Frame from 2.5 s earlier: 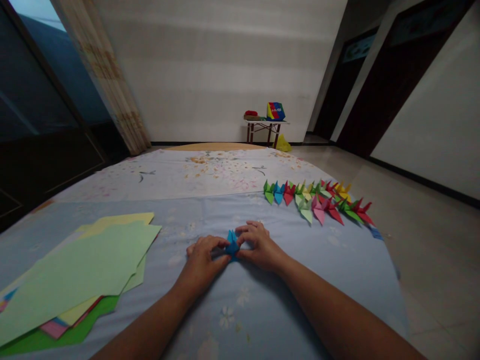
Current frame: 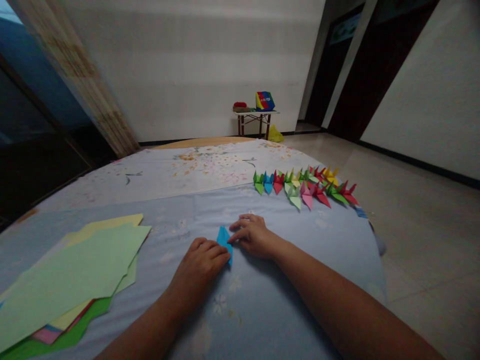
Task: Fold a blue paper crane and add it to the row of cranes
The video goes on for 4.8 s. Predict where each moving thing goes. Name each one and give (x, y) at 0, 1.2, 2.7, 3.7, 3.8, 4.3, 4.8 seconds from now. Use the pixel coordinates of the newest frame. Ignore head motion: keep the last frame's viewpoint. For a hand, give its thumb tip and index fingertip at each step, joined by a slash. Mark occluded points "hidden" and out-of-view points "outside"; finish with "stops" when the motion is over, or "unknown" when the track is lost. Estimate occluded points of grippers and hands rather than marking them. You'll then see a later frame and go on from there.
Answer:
blue paper crane: (224, 243) (224, 244) (227, 245) (226, 246) (225, 246) (226, 242) (218, 234)
left hand: (225, 261)/(234, 259) (219, 279)/(227, 268) (223, 271)/(229, 251) (224, 274)/(228, 251) (222, 275)/(225, 251) (222, 267)/(225, 250) (218, 258)/(224, 245)
right hand: (239, 242)/(227, 244) (230, 247)/(229, 245) (236, 251)/(230, 244) (234, 255)/(229, 249) (235, 254)/(230, 249) (232, 241)/(234, 240) (230, 243)/(227, 234)

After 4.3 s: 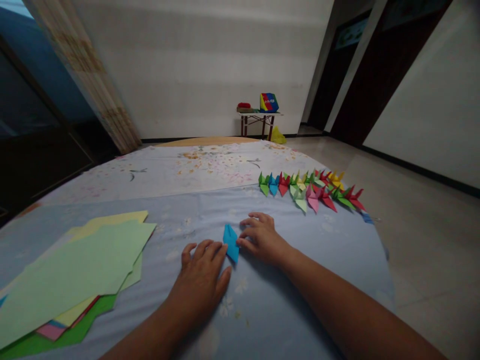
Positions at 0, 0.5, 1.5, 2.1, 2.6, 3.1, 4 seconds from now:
blue paper crane: (231, 243) (224, 234) (234, 246) (236, 242) (235, 241) (235, 242) (237, 246)
left hand: (228, 268)/(230, 251) (224, 259)/(229, 245) (228, 253)/(226, 243) (239, 269)/(240, 250) (240, 270)/(242, 250) (241, 272)/(242, 251) (231, 252)/(235, 246)
right hand: (238, 241)/(239, 241) (236, 243)/(233, 234) (235, 238)/(233, 223) (235, 238)/(236, 231) (235, 241)/(236, 230) (238, 241)/(239, 236) (243, 247)/(239, 245)

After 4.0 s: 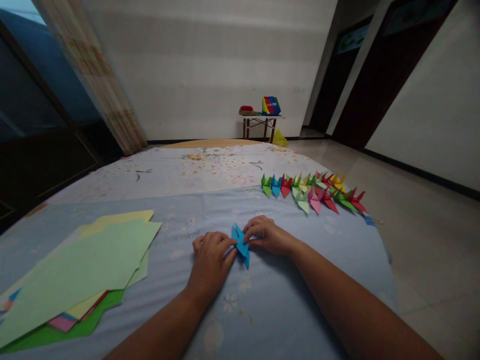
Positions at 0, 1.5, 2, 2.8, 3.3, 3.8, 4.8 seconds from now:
left hand: (235, 251)/(239, 245) (234, 269)/(245, 253) (236, 273)/(247, 255) (242, 265)/(246, 253) (241, 258)/(249, 250) (241, 257)/(248, 251) (241, 264)/(250, 253)
right hand: (247, 247)/(243, 244) (256, 250)/(242, 248) (259, 243)/(245, 241) (254, 260)/(247, 255) (248, 254)/(242, 250) (246, 257)/(240, 254) (249, 239)/(246, 237)

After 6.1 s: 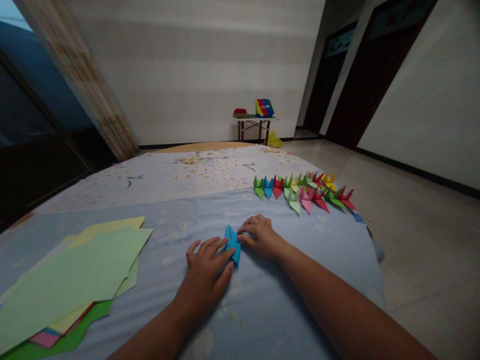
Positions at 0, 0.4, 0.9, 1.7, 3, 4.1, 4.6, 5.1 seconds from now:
blue paper crane: (233, 245) (233, 246) (233, 250) (226, 262) (225, 251) (219, 239) (221, 245) (221, 246)
left hand: (227, 264)/(237, 251) (225, 256)/(232, 246) (223, 242)/(217, 231) (224, 238)/(222, 241) (233, 243)/(229, 241) (222, 228)/(229, 227) (228, 234)/(233, 236) (229, 235)/(231, 239)
right hand: (238, 238)/(237, 235) (234, 237)/(234, 235) (232, 235)/(233, 235) (224, 245)/(226, 244) (228, 236)/(230, 238) (231, 215)/(228, 217) (229, 218)/(228, 219) (229, 218)/(230, 221)

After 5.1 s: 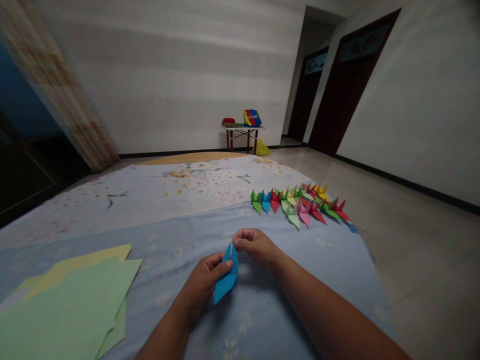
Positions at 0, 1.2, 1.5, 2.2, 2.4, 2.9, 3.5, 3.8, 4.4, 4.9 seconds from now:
left hand: (236, 262)/(236, 264) (233, 255)/(233, 258) (232, 253)/(233, 255) (232, 252)/(233, 253) (232, 252)/(233, 253) (231, 251)/(232, 245) (229, 248)/(230, 245) (227, 246)/(228, 247) stops
right hand: (233, 242)/(234, 245) (235, 250)/(231, 245) (236, 249)/(234, 247) (234, 246)/(231, 243) (234, 246)/(232, 245) (233, 244)/(234, 245) (231, 248)/(229, 247) stops

